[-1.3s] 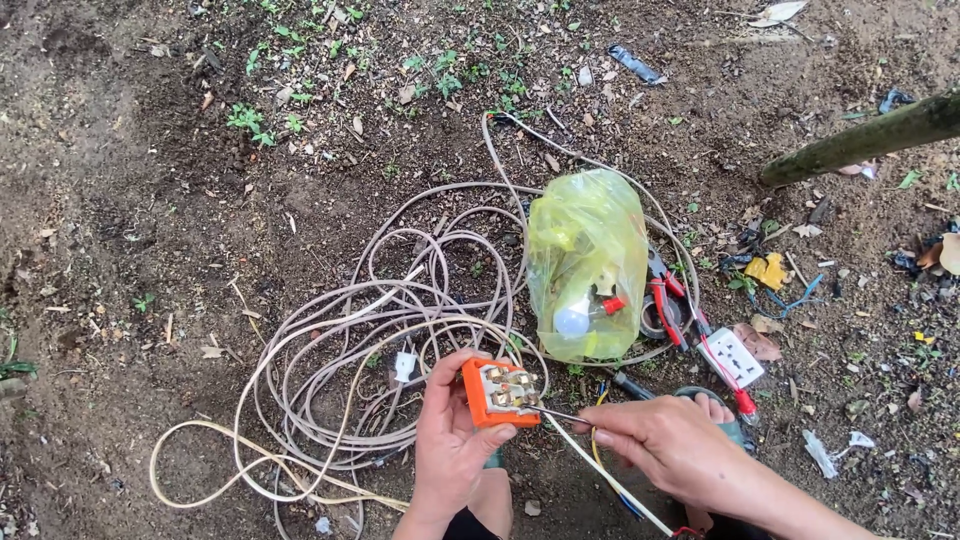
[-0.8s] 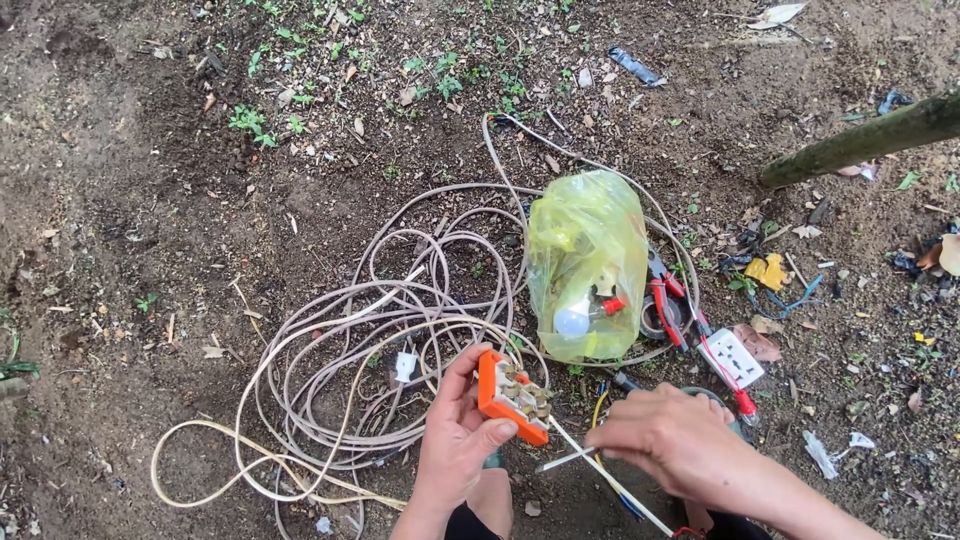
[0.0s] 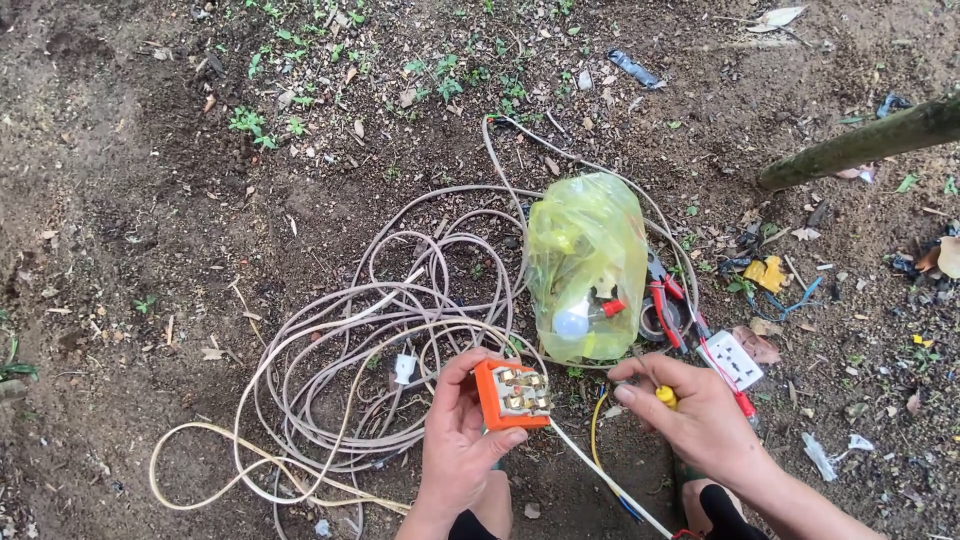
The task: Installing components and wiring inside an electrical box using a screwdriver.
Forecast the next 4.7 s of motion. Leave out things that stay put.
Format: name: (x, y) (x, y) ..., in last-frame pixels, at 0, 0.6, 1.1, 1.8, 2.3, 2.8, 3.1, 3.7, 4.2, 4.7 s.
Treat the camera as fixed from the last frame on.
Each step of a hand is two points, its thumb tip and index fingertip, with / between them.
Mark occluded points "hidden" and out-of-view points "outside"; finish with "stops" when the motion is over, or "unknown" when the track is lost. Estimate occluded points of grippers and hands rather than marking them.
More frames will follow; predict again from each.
orange electrical socket box: (513, 395) (528, 406) (523, 400) (524, 403) (521, 402) (535, 416) (505, 401) (510, 402) (531, 403) (534, 397)
yellow-handled screwdriver: (662, 390) (610, 415) (622, 429) (613, 432) (605, 429) (602, 425) (592, 408) (587, 400) (605, 415) (623, 421)
left hand: (527, 440)/(483, 354) (555, 445)/(505, 388) (531, 447)/(482, 365) (538, 451)/(489, 371) (537, 444)/(483, 395) (563, 442)/(515, 453) (524, 426)/(479, 431) (529, 431)/(487, 431) (536, 443)/(501, 387) (530, 441)/(511, 371)
right hand: (622, 398)/(613, 382) (572, 423)/(569, 415) (580, 428)/(581, 418) (577, 436)/(576, 426) (582, 429)/(578, 420) (570, 413)/(577, 409) (603, 416)/(594, 399) (616, 410)/(600, 383) (647, 427)/(618, 398) (668, 443)/(639, 409)

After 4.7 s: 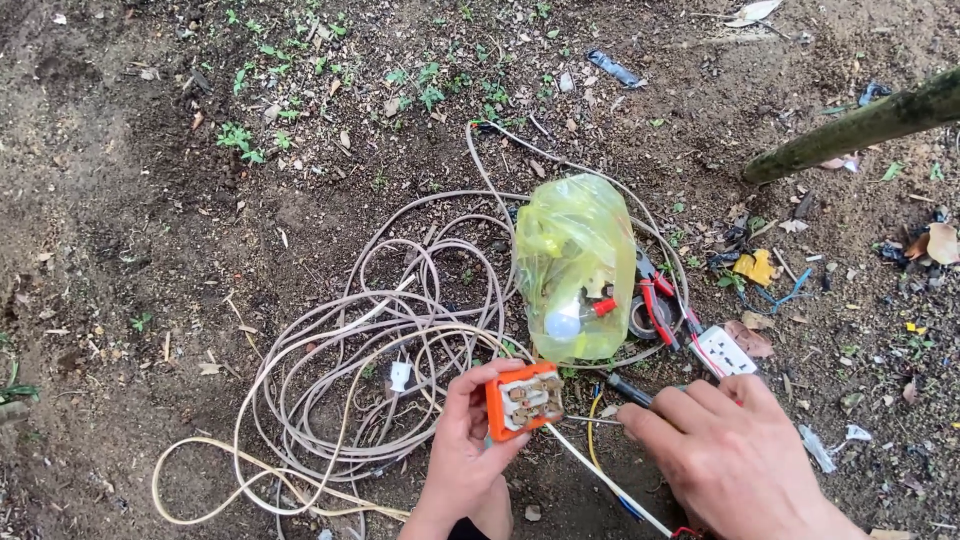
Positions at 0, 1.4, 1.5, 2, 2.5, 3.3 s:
orange electrical socket box: (525, 401) (561, 415) (561, 415) (554, 417) stops
yellow-handled screwdriver: (614, 422) (611, 406) (611, 406) (601, 406) (602, 410) (583, 392)
left hand: (523, 444)/(501, 375) (545, 433)/(543, 366) (546, 432)/(544, 367) (544, 430)/(542, 371) (543, 428)/(535, 363) (537, 413)/(530, 360)
right hand: (658, 441)/(629, 408) (583, 416)/(589, 422) (583, 415)/(588, 422) (576, 416)/(586, 426) (575, 418)/(580, 424) (576, 404)/(582, 430)

